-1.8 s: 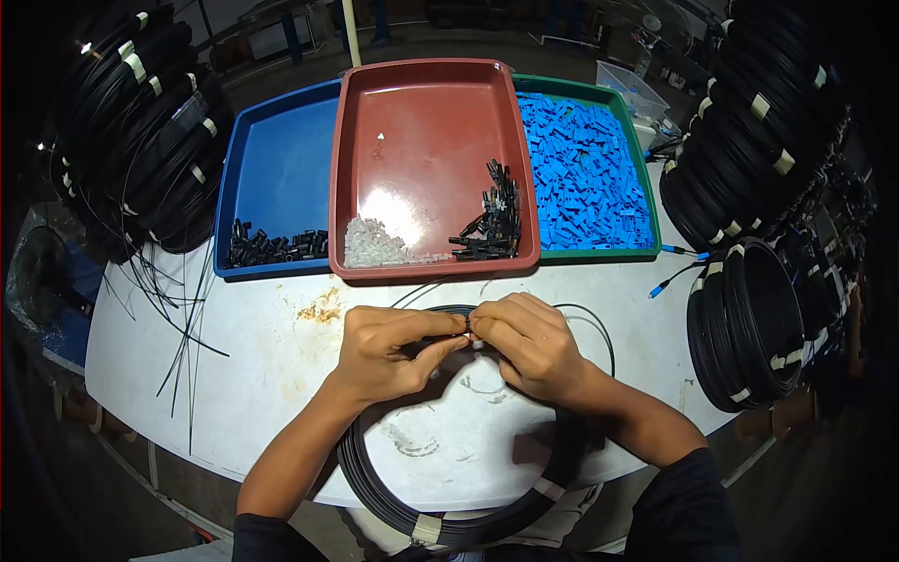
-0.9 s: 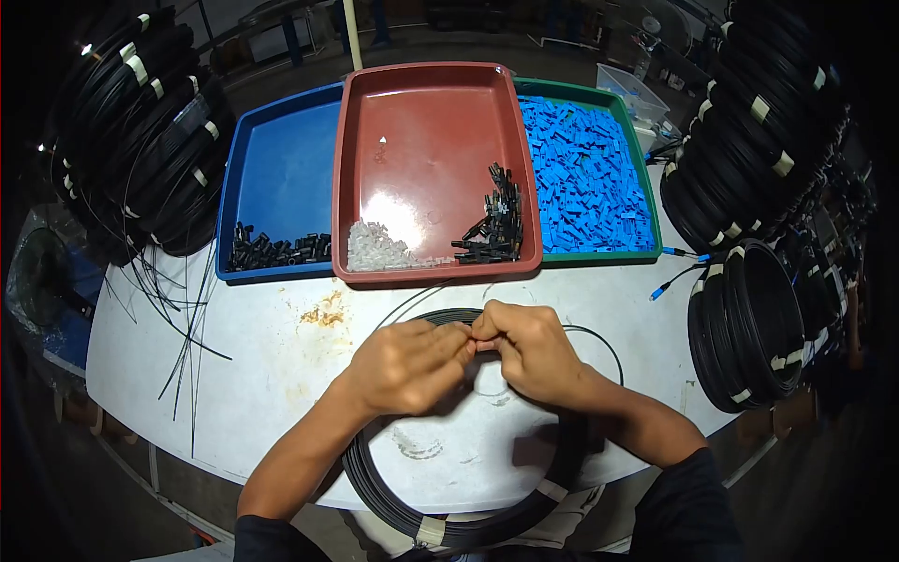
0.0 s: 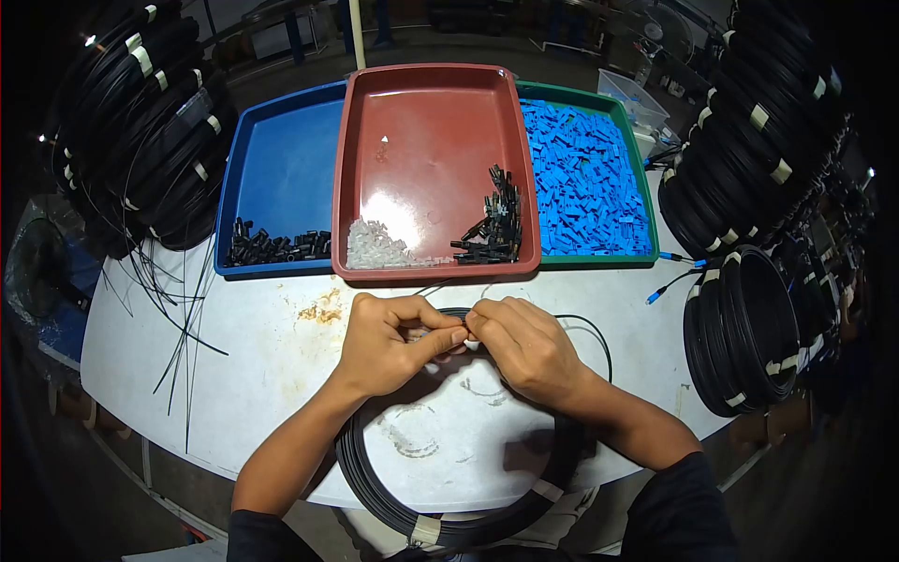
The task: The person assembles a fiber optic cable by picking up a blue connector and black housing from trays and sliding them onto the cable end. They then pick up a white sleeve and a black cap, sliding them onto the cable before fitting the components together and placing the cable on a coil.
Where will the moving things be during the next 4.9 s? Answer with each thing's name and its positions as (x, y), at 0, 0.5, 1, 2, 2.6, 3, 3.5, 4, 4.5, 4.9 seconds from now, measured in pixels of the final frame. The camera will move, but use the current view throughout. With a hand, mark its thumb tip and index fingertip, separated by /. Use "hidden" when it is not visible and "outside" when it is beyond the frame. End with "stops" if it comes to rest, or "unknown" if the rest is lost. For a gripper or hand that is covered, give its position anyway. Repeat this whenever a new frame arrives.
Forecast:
left hand: (462, 337)/(459, 329) (459, 345)/(458, 340) (457, 347)/(462, 340) (446, 339)/(457, 333) (450, 333)/(444, 280) (451, 332)/(442, 274) (453, 329)/(449, 284) (471, 334)/(475, 318) (449, 341)/(450, 329) (456, 334)/(454, 272)
right hand: (476, 340)/(477, 324) (493, 337)/(473, 324) (492, 335)/(477, 321) (476, 332)/(474, 319) (484, 322)/(486, 308) (486, 324)/(489, 311) (485, 324)/(489, 310) (493, 327)/(490, 318) (481, 324)/(483, 313) (484, 325)/(487, 315)

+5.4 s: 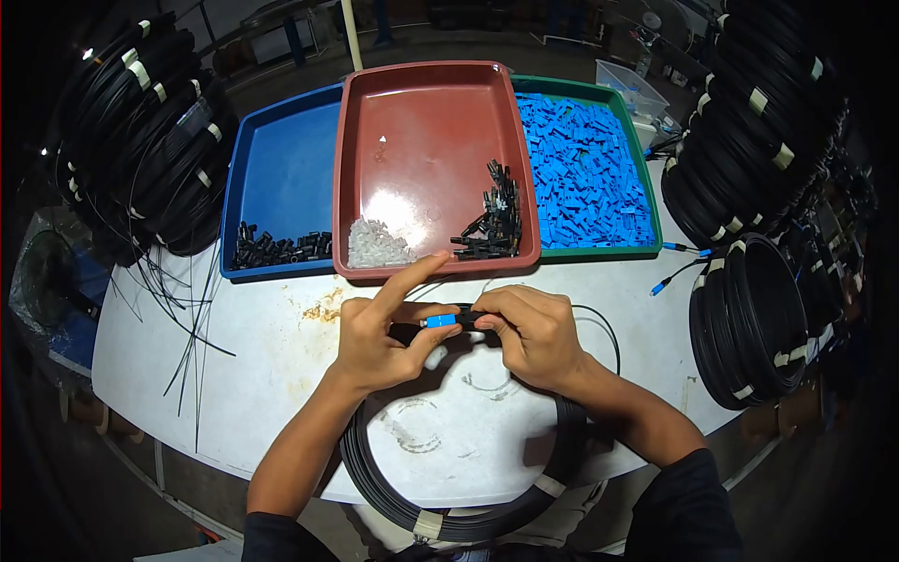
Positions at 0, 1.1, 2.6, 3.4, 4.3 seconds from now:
coil of black cable: (464, 421) (466, 419) (487, 441) (493, 408) (486, 410)
blue connector: (441, 322) (449, 301) (653, 374) (629, 357) hidden
left hand: (448, 326)/(442, 257) (372, 402)/(340, 376) (412, 476)/(382, 398) (419, 348)/(426, 306) (422, 357)/(419, 301)
right hand: (480, 317)/(483, 310) (467, 342)/(471, 297) (524, 381)/(560, 335) (570, 346)/(594, 304) (554, 206)/(546, 200)

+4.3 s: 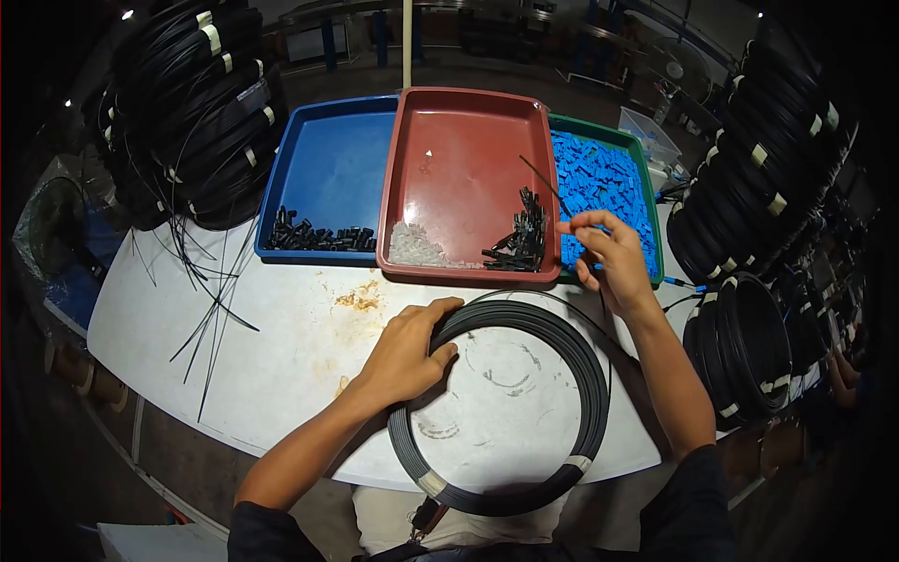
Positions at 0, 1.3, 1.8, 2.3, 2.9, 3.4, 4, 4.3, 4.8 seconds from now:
small black cap: hidden hidden hidden hidden hidden (319, 202) (418, 231) (461, 266) (453, 263)
left hand: (452, 348)/(456, 297) (310, 281)/(313, 275) (292, 228)/(297, 218) (287, 211)/(295, 201) (308, 233)/(319, 226) (315, 218)/(314, 209) (413, 232)/(412, 223) (460, 274)/(457, 265) (452, 268)/(449, 256)
right hand: (581, 229)/(574, 224) (411, 272)/(415, 266) (412, 282)/(415, 278) (411, 283)/(416, 278) (412, 284)/(415, 279) (413, 280)/(415, 275) (481, 252)/(485, 252) (489, 268)/(490, 268) (490, 266)/(492, 264)

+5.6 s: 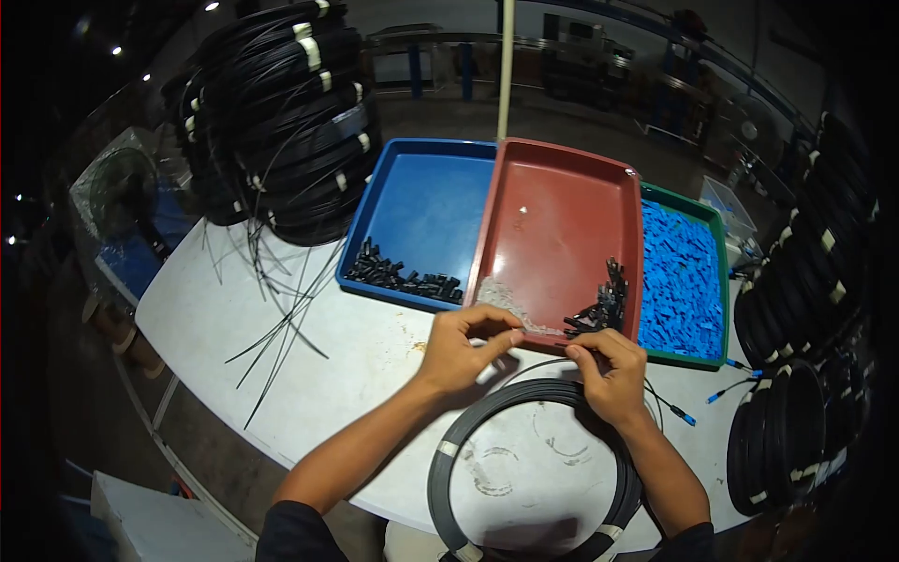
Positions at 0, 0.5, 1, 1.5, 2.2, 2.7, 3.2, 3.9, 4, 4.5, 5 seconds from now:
small black cap: hidden hidden hidden hidden hidden hidden hidden hidden hidden (445, 260) (520, 298)
left hand: (519, 336)/(519, 326) (360, 266)/(368, 255) (377, 252)/(368, 244) (385, 241)/(385, 231) (368, 250)/(376, 241) (388, 257)/(394, 246) (433, 277)/(435, 265) (453, 267)/(459, 258) (453, 279)/(459, 271) (444, 260)/(450, 248) (514, 306)/(511, 287)
right hand: (574, 349)/(575, 346) (523, 339)/(529, 340) (519, 346)/(521, 345) (517, 349)/(520, 346) (517, 353)/(519, 349) (516, 352)/(518, 348) (516, 352)/(517, 348) (521, 350)/(520, 347) (521, 351)/(521, 347) (520, 350)/(521, 348) (576, 341)/(575, 340)

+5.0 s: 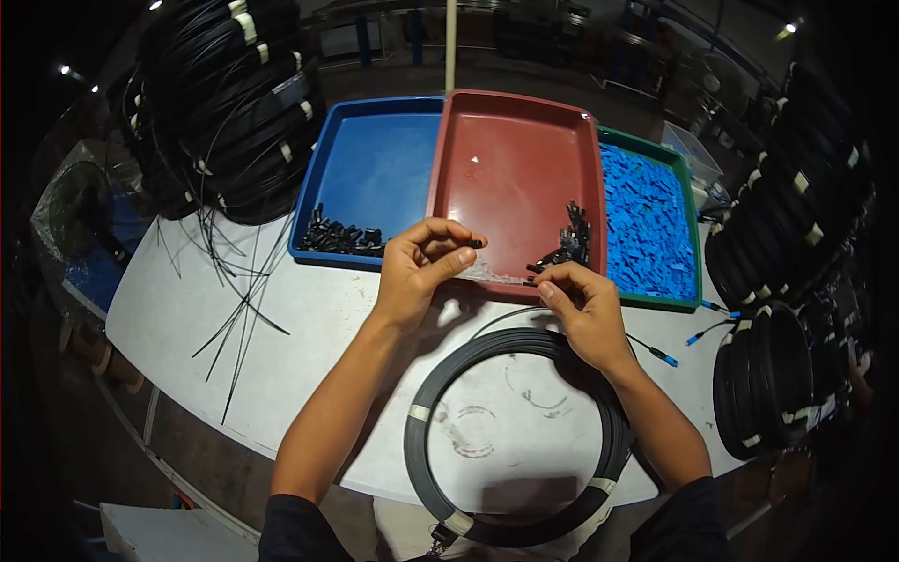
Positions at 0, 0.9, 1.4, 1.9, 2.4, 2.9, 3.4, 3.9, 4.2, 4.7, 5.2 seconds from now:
small black cap: (475, 244) (539, 307) (541, 314) (551, 325) (548, 328) hidden hidden hidden hidden hidden hidden
black connector housing: hidden hidden hidden hidden hidden hidden hidden hidden hidden (576, 219) (558, 292)
left hand: (469, 254)/(464, 235) (531, 312)/(534, 299) (532, 318)/(535, 304) (538, 330)/(544, 313) (535, 332)/(540, 324) (538, 337)/(541, 326) (525, 287)/(530, 275) (573, 221)/(569, 217) (580, 218)/(574, 211) (572, 226)/(568, 218) (543, 305)/(554, 284)
right hand: (540, 286)/(539, 285) (572, 312)/(574, 311) (570, 315)/(574, 313) (561, 328)/(565, 316) (551, 337)/(558, 319) (555, 337)/(555, 324) (554, 335)/(554, 327) (554, 339)/(554, 329) (555, 342)/(550, 327) (557, 344)/(552, 328) (569, 318)/(571, 307)

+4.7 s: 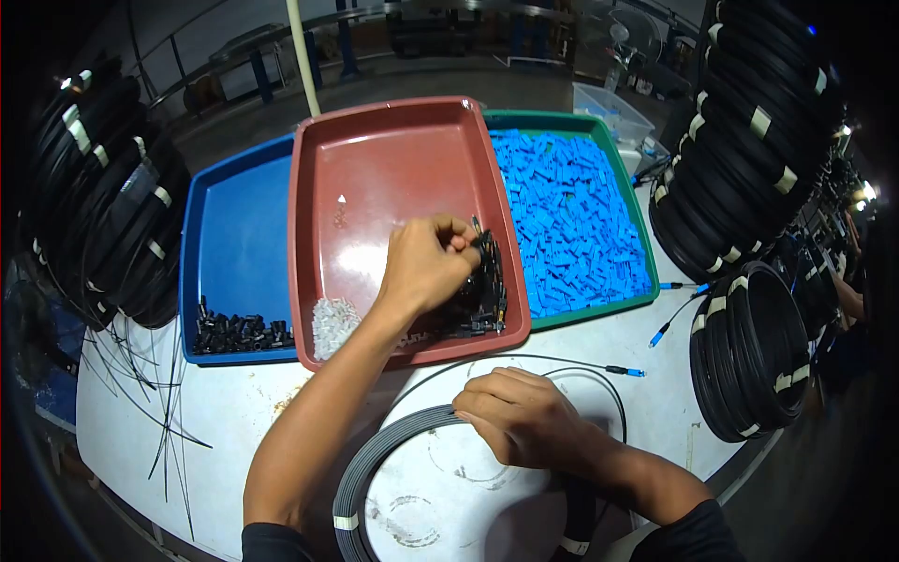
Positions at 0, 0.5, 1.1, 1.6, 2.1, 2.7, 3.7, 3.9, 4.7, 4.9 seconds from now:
black connector housing: (473, 243) (455, 368) (442, 407) (443, 410) (446, 415) (436, 423) (430, 403) (418, 409) (450, 416) (451, 418)
left hand: (469, 255)/(463, 243) (440, 387)/(447, 359) (426, 417)/(423, 411) (434, 417)/(422, 410) (438, 420)/(440, 404) (429, 413)/(438, 390) (428, 418)/(421, 397) (428, 415)/(413, 387) (436, 425)/(438, 411) (441, 430)/(442, 416)
right hand: (475, 420)/(460, 408) (478, 394)/(477, 383) (465, 426)/(458, 418) (466, 430)/(460, 423) (460, 435)/(456, 425) (466, 426)/(457, 420) (471, 428)/(454, 425) (471, 423)/(457, 420) (470, 413)/(461, 406) (472, 412)/(461, 408)

